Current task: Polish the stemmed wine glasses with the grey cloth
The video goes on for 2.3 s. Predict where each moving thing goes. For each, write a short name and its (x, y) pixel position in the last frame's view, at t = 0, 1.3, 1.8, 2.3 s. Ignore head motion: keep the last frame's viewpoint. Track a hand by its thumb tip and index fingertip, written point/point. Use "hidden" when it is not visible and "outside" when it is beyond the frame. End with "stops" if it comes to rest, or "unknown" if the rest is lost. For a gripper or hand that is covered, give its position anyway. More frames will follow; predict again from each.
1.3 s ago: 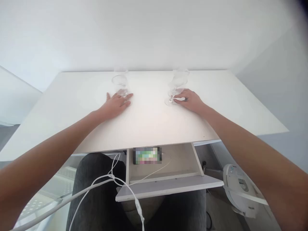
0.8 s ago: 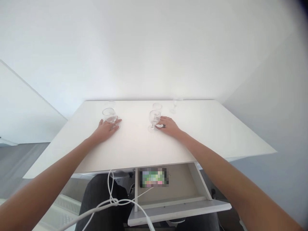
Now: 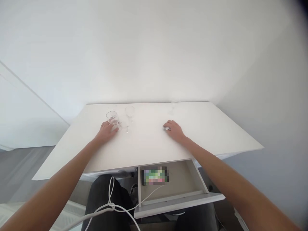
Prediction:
grey cloth: (167, 128) (158, 119) (140, 127) (177, 110)
small stemmed wine glass: (174, 106) (160, 111) (138, 119) (139, 118)
right hand: (168, 129)/(163, 128) (156, 119)/(155, 118) (138, 129)/(140, 128) (180, 105)/(177, 109)

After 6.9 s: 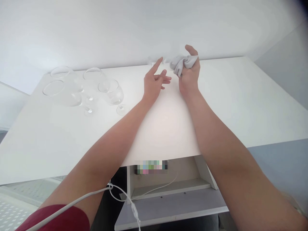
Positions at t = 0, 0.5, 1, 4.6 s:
small stemmed wine glass: (167, 63) (165, 66) (169, 67) (161, 79)
left hand: (166, 69)/(163, 59) (155, 63)/(153, 64) (161, 65)/(155, 75) (158, 88)/(154, 96)

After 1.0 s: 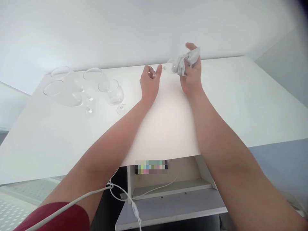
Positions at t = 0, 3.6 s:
small stemmed wine glass: (169, 65) (161, 77)
left hand: (161, 64)/(156, 75) (159, 87)/(155, 95)

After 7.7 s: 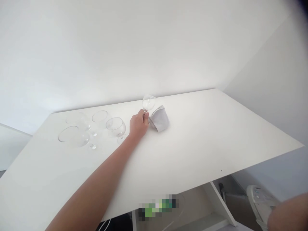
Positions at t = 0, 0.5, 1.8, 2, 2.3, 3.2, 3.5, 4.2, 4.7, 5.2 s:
grey cloth: (160, 119) (160, 119) (159, 109) (162, 105) (162, 111) (163, 112) (161, 115) (172, 103) (159, 114) (163, 115)
small stemmed wine glass: (149, 105) (148, 106) (152, 107) (149, 106) (157, 112) (157, 112) (157, 115) (154, 108) (157, 114) (163, 120)
left hand: (146, 115)/(145, 121) (146, 116)/(146, 120) (150, 115)/(147, 122) (148, 115)/(146, 121) (152, 120)/(146, 126) (153, 119)/(149, 123) (154, 120)/(151, 124) (153, 115)/(149, 119) (156, 117)/(152, 120) (160, 123)/(156, 124)

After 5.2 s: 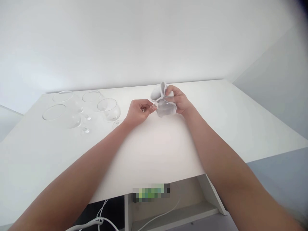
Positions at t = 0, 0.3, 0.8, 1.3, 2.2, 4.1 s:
grey cloth: (163, 99) (166, 102) (170, 107) (166, 87) (159, 92) (150, 100)
small stemmed wine glass: (163, 106) (158, 101) (165, 108) (153, 90) (152, 93) (154, 87)
left hand: (159, 108)/(154, 111) (156, 106)/(151, 108) (162, 113)/(155, 116) (150, 99)/(146, 105) (149, 100)/(147, 105) (149, 98)/(153, 98)
right hand: (166, 99)/(166, 95) (162, 95)/(161, 97) (170, 107)/(161, 95) (168, 82)/(162, 85) (156, 86)/(153, 85) (150, 91)/(151, 90)

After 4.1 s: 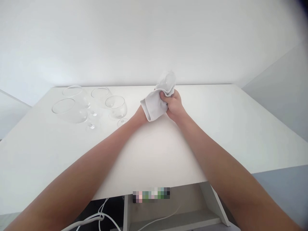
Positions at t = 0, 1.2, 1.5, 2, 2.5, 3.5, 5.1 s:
grey cloth: (157, 100) (156, 108) (180, 85) (163, 104) (161, 105) (165, 102) (181, 103)
small stemmed wine glass: (163, 87) (148, 93) (151, 93) (151, 94) (148, 92) (151, 93) (189, 88)
left hand: (157, 98)/(160, 98) (152, 94)/(146, 83) (154, 96)/(146, 85) (153, 96)/(147, 86) (150, 93)/(146, 86) (161, 102)/(151, 84) (156, 94)/(149, 102)
right hand: (159, 91)/(159, 90) (154, 101)/(156, 102) (172, 87)/(172, 84) (157, 102)/(159, 103) (156, 99)/(157, 105) (159, 97)/(164, 99) (179, 100)/(183, 100)

